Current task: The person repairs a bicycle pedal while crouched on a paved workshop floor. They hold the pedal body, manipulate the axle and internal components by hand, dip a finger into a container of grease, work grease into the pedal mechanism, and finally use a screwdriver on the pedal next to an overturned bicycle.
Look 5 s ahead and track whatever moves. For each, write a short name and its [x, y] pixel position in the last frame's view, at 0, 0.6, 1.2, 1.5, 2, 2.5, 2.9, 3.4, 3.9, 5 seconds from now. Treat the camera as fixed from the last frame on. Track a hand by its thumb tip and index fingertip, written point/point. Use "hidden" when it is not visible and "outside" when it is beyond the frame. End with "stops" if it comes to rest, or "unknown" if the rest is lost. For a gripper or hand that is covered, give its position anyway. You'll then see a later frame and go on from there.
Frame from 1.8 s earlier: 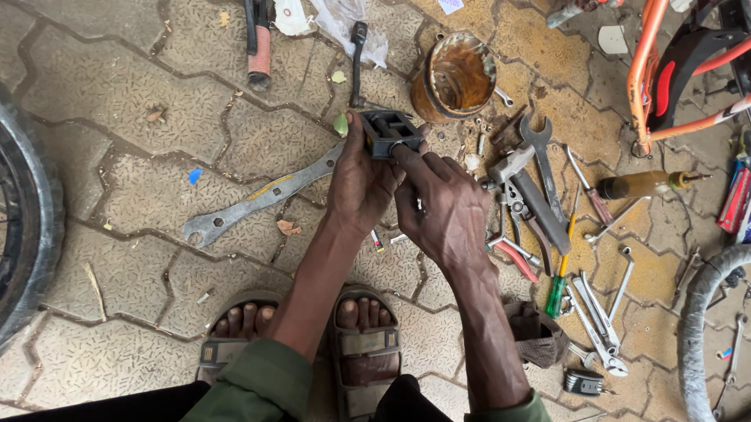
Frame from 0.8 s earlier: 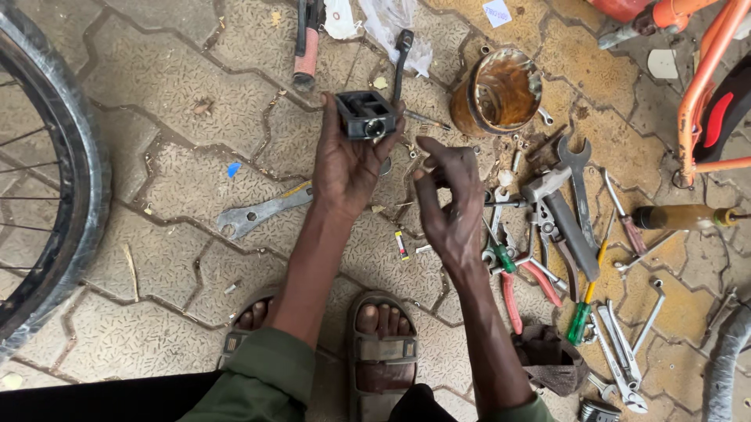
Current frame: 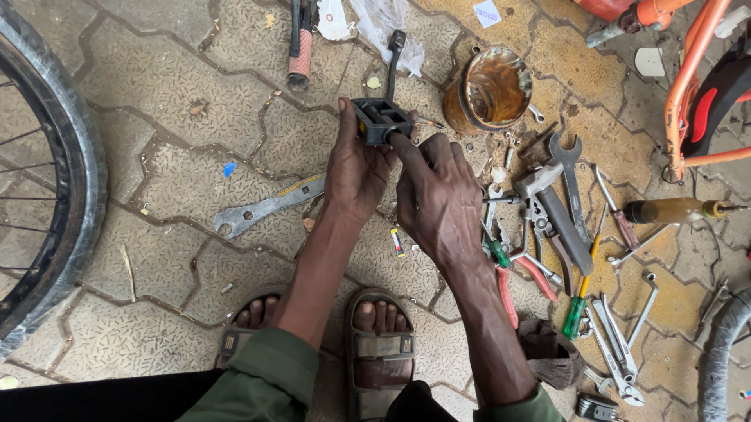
black bicycle pedal: [381, 121] [383, 126] [392, 127] [389, 132] [373, 126] [340, 119] [361, 126] [386, 135] [391, 137] [393, 137]
left hand: [339, 104]/[387, 105] [342, 111]/[391, 107] [351, 113]/[402, 113] [349, 117]/[398, 116] [331, 111]/[376, 108] [300, 108]/[334, 100] [323, 110]/[353, 114] [353, 113]/[383, 125] [359, 109]/[385, 124] [356, 116]/[396, 123]
right hand: [413, 176]/[399, 141] [414, 178]/[410, 141] [408, 181]/[400, 144] [399, 183]/[396, 148] [438, 175]/[438, 141] [421, 167]/[401, 131] [436, 182]/[438, 141] [429, 181]/[403, 143] [436, 181]/[406, 157] [412, 196]/[408, 161]

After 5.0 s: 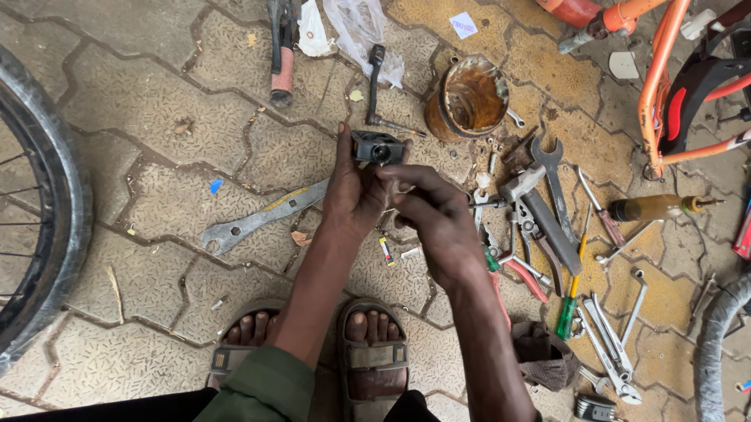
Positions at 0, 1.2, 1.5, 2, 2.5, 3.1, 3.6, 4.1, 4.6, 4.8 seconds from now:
black bicycle pedal: [378, 148] [379, 148] [388, 141] [426, 155] [426, 157] [427, 160] [397, 146] [307, 163] stops
dark brown rag: [543, 355] [543, 355] [543, 355] [543, 355] [543, 355] [543, 355] [543, 355] [536, 357] [476, 286] [463, 279]
left hand: [340, 128]/[381, 134] [341, 133]/[371, 132] [411, 162]/[386, 121] [443, 185]/[418, 121] [432, 181]/[427, 128] [416, 184]/[431, 129] [402, 159]/[397, 113] [319, 190]/[307, 132] [431, 192]/[453, 192] [438, 198]/[468, 201]
right hand: [398, 205]/[391, 170] [435, 208]/[448, 156] [469, 168]/[500, 123] [476, 148]/[483, 132] [456, 195]/[441, 171] [457, 206]/[439, 171] [456, 215]/[438, 184] [506, 345]/[560, 343] [478, 308]/[476, 296] [437, 307]/[433, 274]

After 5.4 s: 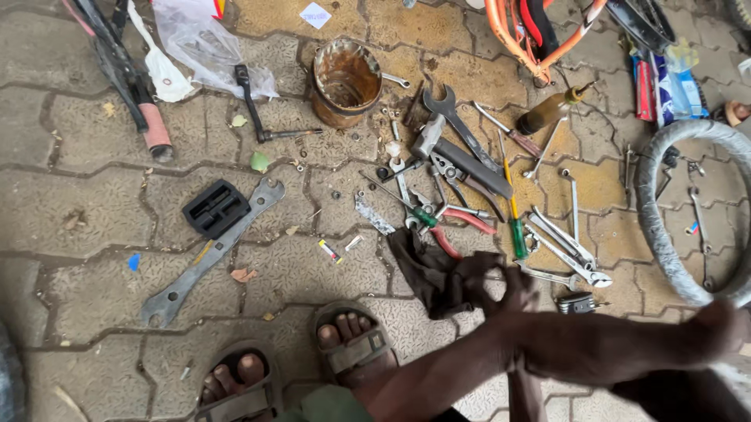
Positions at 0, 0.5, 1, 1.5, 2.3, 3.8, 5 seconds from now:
black bicycle pedal: [217, 209] [217, 209] [225, 202] [223, 172] [245, 171] [282, 154] [346, 166]
left hand: [664, 329]/[684, 355] [319, 152]/[306, 148] [258, 230]/[206, 185] [257, 189]/[190, 151] [278, 188]/[229, 157] [312, 177]/[272, 130] [364, 194]/[344, 134]
right hand: [478, 276]/[499, 258] [387, 197]/[402, 167] [403, 190]/[410, 188] [404, 173]/[397, 169] [398, 171]/[391, 167] [646, 190]/[652, 199] [400, 180]/[404, 175]

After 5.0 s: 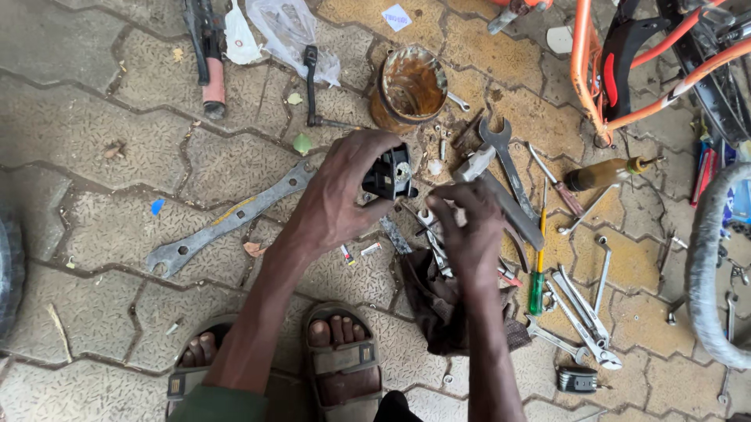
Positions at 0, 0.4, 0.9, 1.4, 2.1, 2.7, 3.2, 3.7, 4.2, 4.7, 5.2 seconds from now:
black bicycle pedal: [388, 172] [393, 177] [397, 180] [396, 184] [374, 158] [317, 134] [334, 140] [338, 149] [340, 154] [357, 158] [366, 162]
left hand: [395, 204]/[394, 140] [399, 211]/[400, 143] [402, 213]/[412, 151] [401, 222]/[408, 152] [391, 185]/[377, 126] [281, 119]/[313, 123] [297, 123]/[342, 131] [304, 127]/[339, 145] [307, 128]/[338, 152] [325, 134]/[351, 157] [335, 137]/[361, 159]
right hand: [435, 201]/[440, 196] [455, 207]/[458, 198] [415, 200]/[418, 180] [416, 218]/[416, 191] [425, 212]/[431, 194] [452, 197]/[460, 172] [437, 193]/[446, 159] [441, 179]/[446, 163] [443, 205]/[451, 187] [382, 182]/[402, 150] [396, 185]/[419, 157]

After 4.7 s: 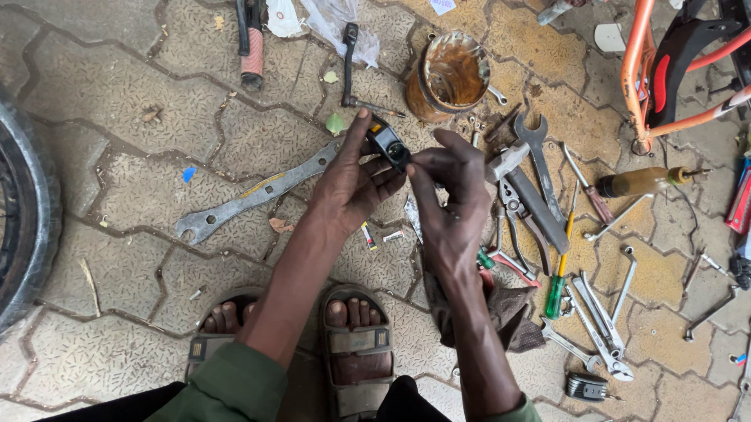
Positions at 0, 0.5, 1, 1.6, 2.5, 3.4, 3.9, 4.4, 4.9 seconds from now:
black bicycle pedal: [388, 143] [398, 148] [384, 139] [392, 140] [401, 144] [398, 147] [396, 151] [399, 153] [373, 132]
dark brown rag: [487, 309] [487, 309] [487, 309] [487, 309] [487, 309] [487, 309] [487, 309] [487, 309] [468, 295]
small green-handled screwdriver: [482, 257] [482, 257] [477, 254] [470, 207] stops
left hand: [360, 116]/[381, 141] [369, 119]/[392, 145] [354, 110]/[380, 136] [363, 113]/[387, 138] [382, 118]/[400, 138] [376, 119]/[397, 147] [379, 125]/[398, 149] [375, 125]/[397, 153] [341, 104]/[371, 127]
right hand: [414, 169]/[440, 138] [428, 174]/[456, 147] [463, 300]/[496, 264] [458, 233]/[475, 201] [420, 202]/[413, 163] [423, 193]/[414, 163] [415, 197]/[407, 168] [422, 200]/[413, 182] [454, 257]/[468, 235]

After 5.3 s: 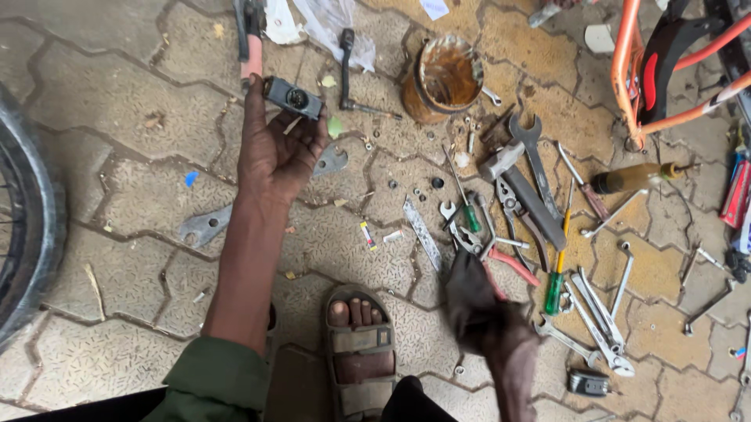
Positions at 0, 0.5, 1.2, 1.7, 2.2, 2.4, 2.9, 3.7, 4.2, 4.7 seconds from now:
black bicycle pedal: [293, 98] [368, 122] [596, 194] [567, 158] [543, 145] [555, 157] [549, 172] [528, 169] [508, 161] [457, 152]
dark brown rag: [475, 305] [492, 296] stops
black crank arm with pedal axle: [345, 74] [345, 74] [340, 72] [319, 40] [354, 107] [377, 125] [408, 138] [408, 142] [414, 150] [391, 181]
left hand: [252, 80]/[307, 100] [327, 97]/[368, 120] [340, 123]/[357, 103] [307, 33]/[315, 24] [370, 95]/[372, 83] [385, 105]/[399, 98] [417, 126]/[427, 91] [415, 133]/[423, 98] [427, 138]/[438, 104] [396, 138]/[420, 149]
right hand: [498, 317]/[497, 313] [424, 206]/[452, 156] [607, 216]/[602, 188] [584, 183]/[579, 156] [564, 171]/[559, 154] [574, 184]/[570, 165] [563, 198]/[564, 174] [545, 196]/[550, 174] [528, 187]/[534, 162] [466, 192]/[497, 159]

